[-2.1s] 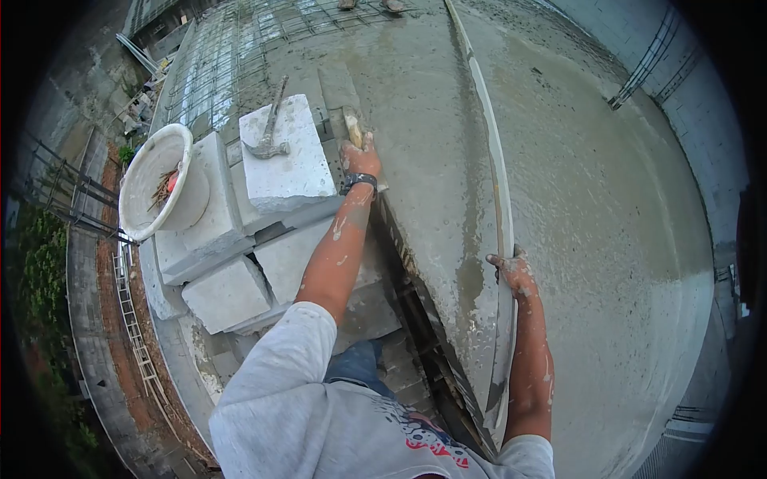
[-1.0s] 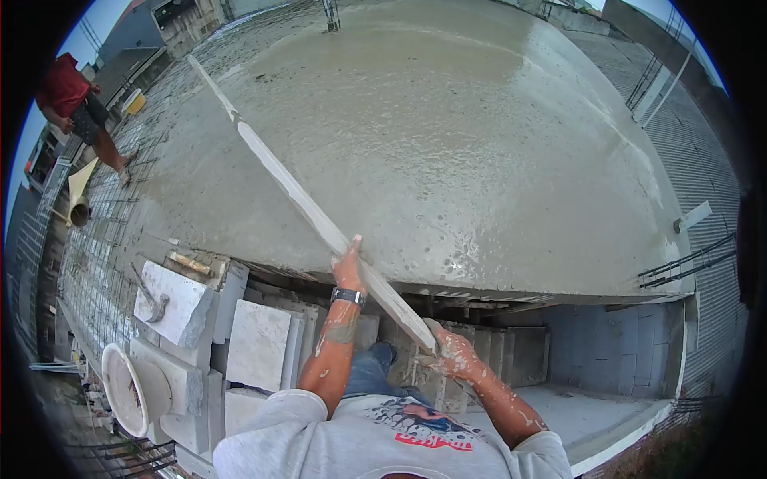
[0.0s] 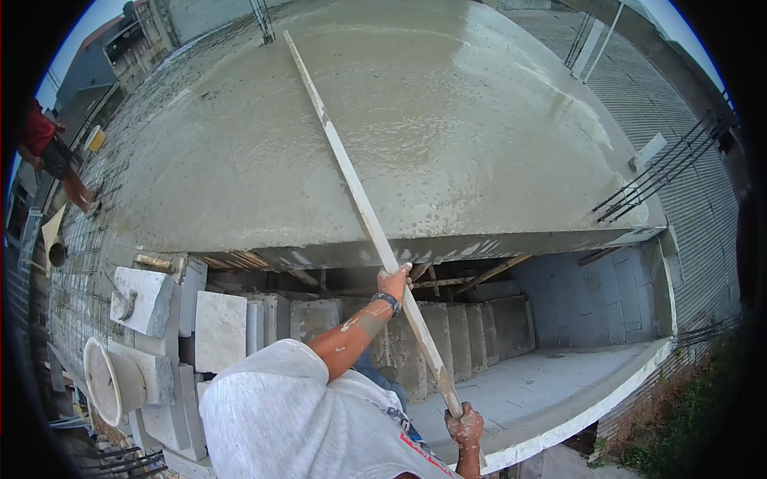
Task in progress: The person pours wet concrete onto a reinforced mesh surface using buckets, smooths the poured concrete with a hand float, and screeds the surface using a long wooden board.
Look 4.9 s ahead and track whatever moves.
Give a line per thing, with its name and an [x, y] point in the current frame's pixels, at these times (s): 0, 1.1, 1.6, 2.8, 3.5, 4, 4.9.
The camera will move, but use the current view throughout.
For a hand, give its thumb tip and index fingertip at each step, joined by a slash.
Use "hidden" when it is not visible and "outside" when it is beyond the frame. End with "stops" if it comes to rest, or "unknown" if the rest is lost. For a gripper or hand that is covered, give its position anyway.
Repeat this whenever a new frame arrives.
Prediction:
long wooden screed board: [378, 237] [397, 203] [418, 206] [481, 220] [516, 229] [530, 232] [540, 236]
left hand: [409, 264]/[405, 268] [427, 240]/[424, 242] [448, 243]/[444, 247] [495, 249]/[489, 253] [526, 252]/[518, 253] [537, 252]/[529, 254] [540, 265]/[530, 265]
right hand: [448, 415]/[462, 414] [465, 370]/[477, 369] [469, 371]/[482, 374] [460, 377]/[471, 385] [463, 366]/[472, 376] [461, 352]/[468, 365] [453, 359]/[459, 373]

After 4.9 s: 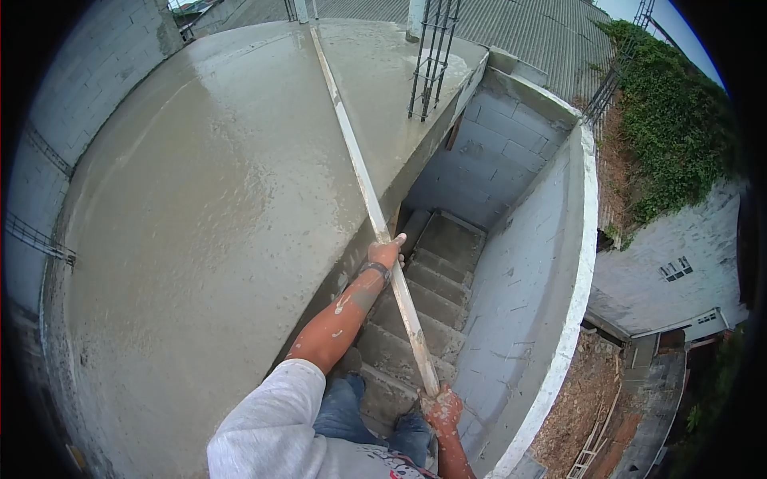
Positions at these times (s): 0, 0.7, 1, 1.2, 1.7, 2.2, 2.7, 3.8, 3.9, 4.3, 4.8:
long wooden screed board: [375, 216] [375, 215] [373, 204] [368, 193] [374, 206] [403, 238] [323, 250] [165, 271] [163, 273] [181, 311] [185, 386]
left hand: [404, 236]/[396, 245] [404, 236]/[396, 245] [395, 215]/[392, 226] [389, 206]/[388, 216] [398, 229]/[391, 241] [439, 291]/[432, 298] [381, 299]/[370, 305] [195, 277]/[195, 285] [190, 280]/[192, 288] [200, 339]/[197, 341] [269, 443]/[264, 443]
right hand: [420, 393]/[439, 393] [417, 393]/[436, 394] [413, 374]/[432, 373] [405, 350]/[428, 347] [393, 376]/[421, 373] [441, 423]/[455, 421] [431, 428]/[443, 423] [266, 371]/[279, 361] [259, 373]/[274, 364] [252, 393]/[264, 379] [243, 433]/[250, 433]

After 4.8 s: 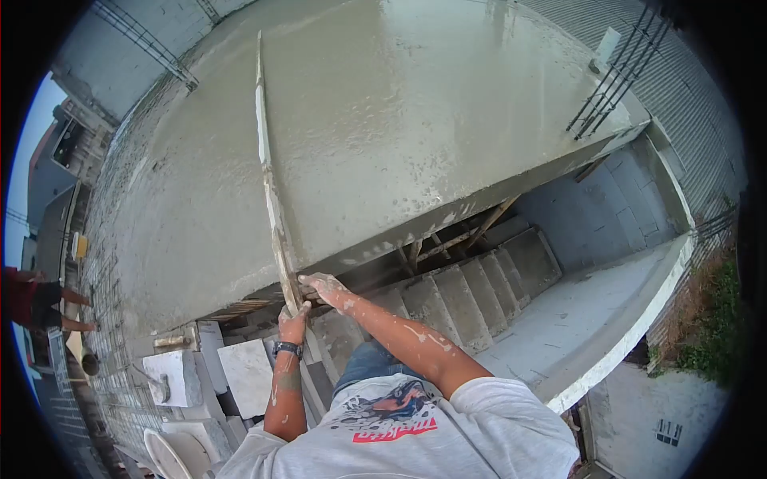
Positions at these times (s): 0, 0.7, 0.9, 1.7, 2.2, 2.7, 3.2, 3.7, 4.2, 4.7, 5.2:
long wooden screed board: [274, 216] [221, 206] [229, 198] [252, 184] [208, 203] [213, 202] [225, 172] [245, 156] [267, 147] [286, 140] [305, 141]
left hand: [308, 304]/[301, 304] [256, 326]/[248, 327] [266, 337]/[259, 345] [295, 350]/[285, 354] [277, 347]/[269, 351] [282, 331]/[281, 337] [274, 286]/[273, 292] [283, 277]/[280, 281] [296, 280]/[292, 285] [302, 285]/[297, 288] [304, 316]/[294, 315]
right hand: [302, 278]/[303, 284] [372, 291]/[383, 291] [329, 286]/[341, 282] [259, 242]/[267, 243] [216, 246]/[227, 239] [219, 238]/[230, 230] [232, 205]/[242, 194] [249, 188]/[262, 177] [267, 178]/[283, 169] [286, 176]/[301, 169] [293, 192]/[312, 188]

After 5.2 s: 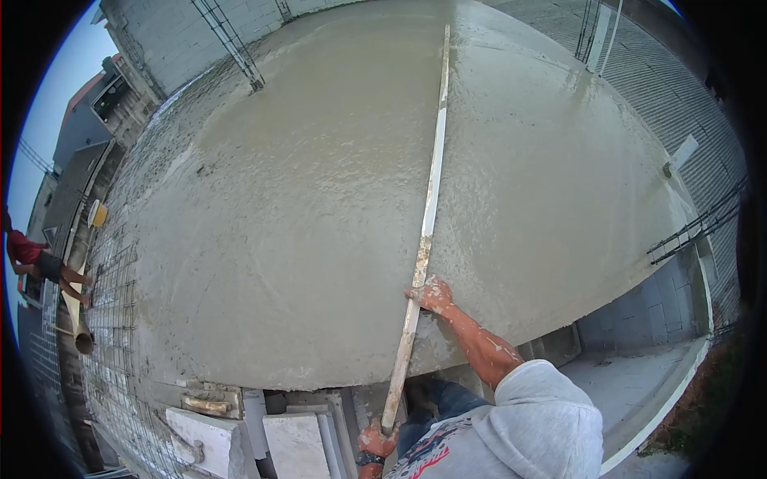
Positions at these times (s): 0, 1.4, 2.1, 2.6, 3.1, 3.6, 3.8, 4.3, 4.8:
long wooden screed board: [428, 230] [486, 183] [456, 203] [443, 224] [421, 253] [451, 192] [470, 165] [461, 156] [426, 167]
left hand: [398, 427]/[382, 422] [435, 335]/[422, 318] [418, 374]/[403, 360] [413, 404]/[399, 394] [399, 437]/[384, 427] [419, 371]/[404, 360] [443, 312]/[429, 297] [439, 273]/[427, 262] [407, 297]/[395, 286]
right hand: [405, 291]/[421, 285] [470, 208]/[481, 209] [440, 238]/[451, 236] [424, 268]/[436, 263] [406, 298]/[420, 291] [436, 223]/[452, 220] [457, 182]/[470, 181] [452, 165]/[463, 166] [420, 179]/[431, 177]

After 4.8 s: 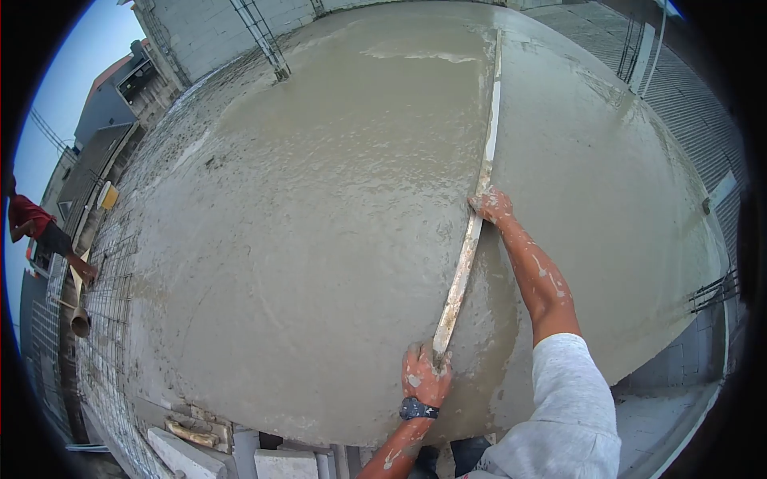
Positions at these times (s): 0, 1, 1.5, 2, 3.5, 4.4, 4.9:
long wooden screed board: [484, 186] [430, 321] [455, 289] [477, 182] [360, 392] [354, 361] [337, 350]
left hand: [447, 358]/[433, 343] outside outside [438, 358]/[423, 342] outside outside outside
right hand: [470, 200]/[482, 198] [410, 358]/[426, 339] [428, 347]/[444, 337] [460, 198]/[476, 194] [360, 390]/[400, 375] [352, 375]/[373, 360] [336, 374]/[352, 356]

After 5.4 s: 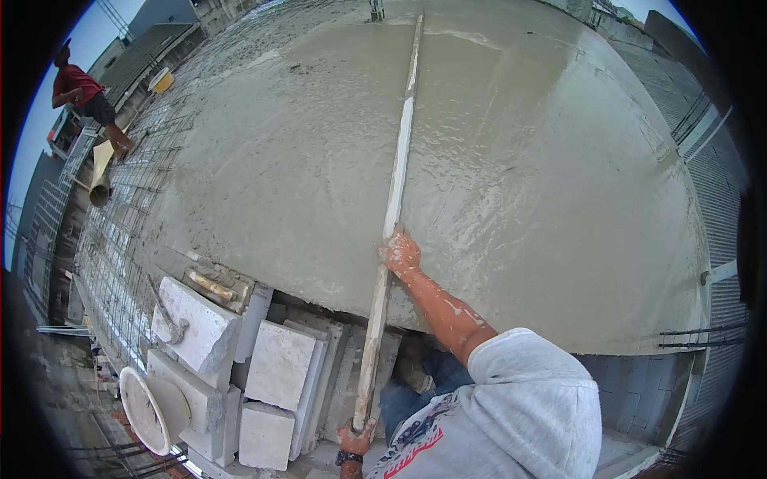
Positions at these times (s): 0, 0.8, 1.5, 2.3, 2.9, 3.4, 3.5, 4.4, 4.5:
long wooden screed board: [392, 220] [424, 245] [426, 244] [407, 238] [387, 236] [384, 233] [388, 234] [411, 238] [411, 238]
left hand: [374, 423]/[357, 422] [331, 410]/[316, 407] [333, 410]/[317, 409] [356, 421]/[339, 421] [380, 424]/[365, 426] [384, 424]/[369, 426] [380, 425]/[365, 426] [348, 418]/[333, 416] [349, 418]/[334, 416]
right hand: [380, 246]/[402, 228] [409, 254]/[430, 248] [411, 253]/[428, 251] [396, 249]/[412, 246] [379, 249]/[396, 242] [378, 250]/[393, 240] [380, 251]/[394, 239] [398, 250]/[418, 243] [397, 250]/[417, 243]

